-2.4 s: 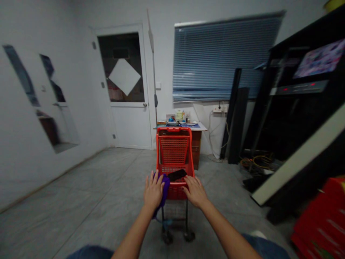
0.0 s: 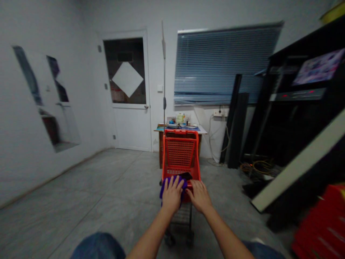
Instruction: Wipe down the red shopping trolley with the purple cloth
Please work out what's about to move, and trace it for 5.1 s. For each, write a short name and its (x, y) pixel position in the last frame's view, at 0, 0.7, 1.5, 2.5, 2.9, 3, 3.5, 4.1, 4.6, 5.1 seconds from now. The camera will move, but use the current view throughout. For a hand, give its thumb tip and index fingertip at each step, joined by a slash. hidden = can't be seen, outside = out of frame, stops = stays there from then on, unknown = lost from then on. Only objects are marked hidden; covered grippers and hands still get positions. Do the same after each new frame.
red shopping trolley: (180, 167) (180, 170) (182, 169) (183, 169) (184, 170) (185, 169) (187, 169) (190, 171) (191, 174) (192, 175)
purple cloth: (171, 186) (155, 186) (171, 188) (160, 184) (166, 195) (161, 193) (168, 200) (156, 192) (153, 191) (160, 194)
left hand: (180, 188)/(184, 180) (164, 185)/(166, 179) (178, 190)/(178, 183) (162, 181)/(164, 178) (168, 187)/(171, 185) (163, 183)/(166, 181) (170, 186)/(171, 184) (171, 185)/(170, 181) (167, 180)/(166, 176) (162, 181)/(161, 178)
right hand: (188, 189)/(189, 181) (181, 192)/(181, 181) (181, 193)/(182, 183) (176, 194)/(181, 183) (184, 179)/(186, 172) (184, 179)/(185, 172) (180, 183)/(184, 173) (174, 186)/(177, 176) (181, 180)/(187, 170) (181, 181)/(186, 171)

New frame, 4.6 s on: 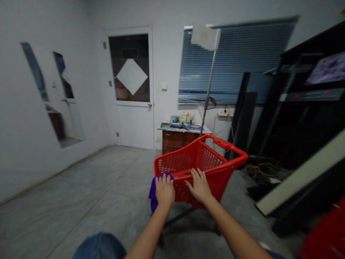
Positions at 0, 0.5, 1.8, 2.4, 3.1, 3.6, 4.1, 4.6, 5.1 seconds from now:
purple cloth: (157, 191) (164, 194) (168, 188) (171, 183) (175, 180) (182, 183) (193, 186) (203, 186) (196, 181)
left hand: (172, 180)/(170, 176) (166, 181)/(165, 177) (169, 175)/(169, 173) (172, 175)/(172, 171) (178, 174)/(177, 169) (183, 176)/(183, 169) (195, 176)/(196, 169) (208, 179)/(210, 170) (206, 181)/(206, 170)
right hand: (186, 180)/(191, 171) (186, 181)/(191, 171) (190, 181)/(195, 171) (198, 179)/(202, 169) (205, 179)/(209, 169) (203, 180)/(208, 169) (207, 180)/(212, 168) (214, 177)/(224, 167) (222, 178)/(232, 167)

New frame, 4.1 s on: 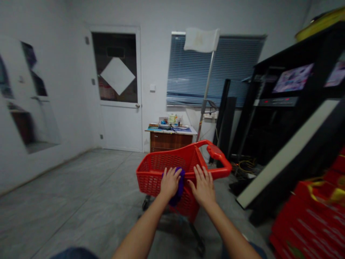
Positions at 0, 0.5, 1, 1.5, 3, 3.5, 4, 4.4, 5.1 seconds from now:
red shopping trolley: (182, 181) (181, 181) (181, 180) (181, 180) (180, 178) (182, 175) (184, 175) (187, 177) (190, 175)
purple cloth: (177, 186) (187, 185) (181, 181) (175, 186) (172, 178) (182, 184) (180, 182) (181, 183) (178, 179)
left hand: (179, 176)/(181, 169) (191, 178)/(193, 169) (189, 180)/(190, 170) (181, 178)/(181, 169) (174, 169)/(176, 160) (182, 165)/(183, 161) (182, 162)/(184, 160) (187, 164)/(189, 163) (179, 163)/(180, 161)
right hand: (190, 179)/(195, 167) (196, 176)/(205, 165) (203, 176)/(212, 165) (209, 173)/(223, 163) (202, 180)/(210, 165) (207, 173)/(211, 160) (204, 173)/(207, 160) (198, 174)/(202, 160) (201, 169)/(204, 157)

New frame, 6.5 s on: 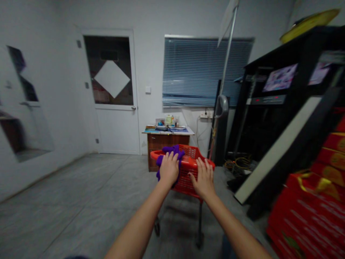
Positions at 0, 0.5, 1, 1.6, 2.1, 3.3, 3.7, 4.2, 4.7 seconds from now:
red shopping trolley: (183, 175) (182, 173) (183, 173) (182, 173) (183, 173) (185, 175) (186, 177) stops
purple cloth: (170, 161) (170, 162) (171, 162) (173, 164) (169, 164) (171, 174) (166, 178) (164, 173) (167, 184)
left hand: (178, 160)/(178, 154) (174, 157)/(174, 152) (176, 159)/(176, 153) (177, 162)/(177, 156) (172, 159)/(172, 153) (178, 171)/(181, 164) (175, 165)/(173, 162) (167, 188)/(177, 176) (178, 176)/(178, 164)
right hand: (191, 171)/(197, 158) (196, 171)/(204, 159) (189, 175)/(196, 161) (180, 178)/(188, 161) (188, 178)/(197, 163) (192, 172)/(191, 164) (188, 176)/(188, 166) (188, 176)/(182, 169) (185, 178)/(182, 172)

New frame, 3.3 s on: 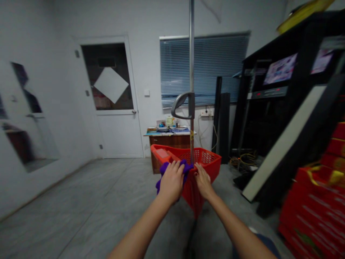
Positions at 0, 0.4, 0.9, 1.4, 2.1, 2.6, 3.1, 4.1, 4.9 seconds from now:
red shopping trolley: (189, 176) (190, 178) (192, 181) (190, 180) (186, 185) (186, 182) (186, 180) (185, 177) (182, 176)
purple cloth: (174, 176) (169, 180) (167, 175) (171, 186) (162, 180) (161, 182) (167, 181) (167, 177) (158, 171)
left hand: (181, 172)/(184, 165) (177, 166)/(176, 163) (172, 190)/(180, 177) (182, 177)/(181, 165) (168, 175)/(166, 166) (168, 170)/(165, 166) (176, 172)/(173, 168) (179, 171)/(176, 167) (167, 164)/(167, 161)
right hand: (195, 172)/(194, 164) (192, 176)/(192, 167) (192, 177)/(186, 170) (189, 179)/(185, 173) (183, 185)/(184, 176) (182, 184)/(182, 175) (183, 181)/(182, 174) (182, 180)/(183, 172) (184, 178)/(184, 170)

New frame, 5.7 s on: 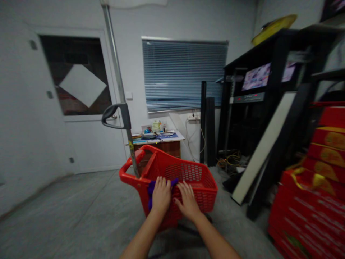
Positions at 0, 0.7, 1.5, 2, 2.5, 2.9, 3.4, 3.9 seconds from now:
red shopping trolley: (170, 187) (169, 187) (167, 183) (165, 182) (164, 179) (163, 181) (160, 178) (160, 179)
purple cloth: (159, 191) (166, 202) (159, 191) (156, 189) (166, 192) (176, 194) (176, 191) (166, 191)
left hand: (168, 186)/(169, 181) (169, 185)/(168, 183) (169, 184)/(167, 181) (164, 181)/(163, 179) (169, 181)/(168, 179) (181, 186)/(180, 184) (183, 189)/(183, 184) (175, 187)/(174, 182)
right hand: (174, 198)/(176, 184) (183, 200)/(187, 184) (179, 199)/(185, 184) (186, 202)/(191, 186) (186, 201)/(190, 186) (183, 203)/(189, 187) (187, 204)/(192, 188) (184, 205)/(190, 188)

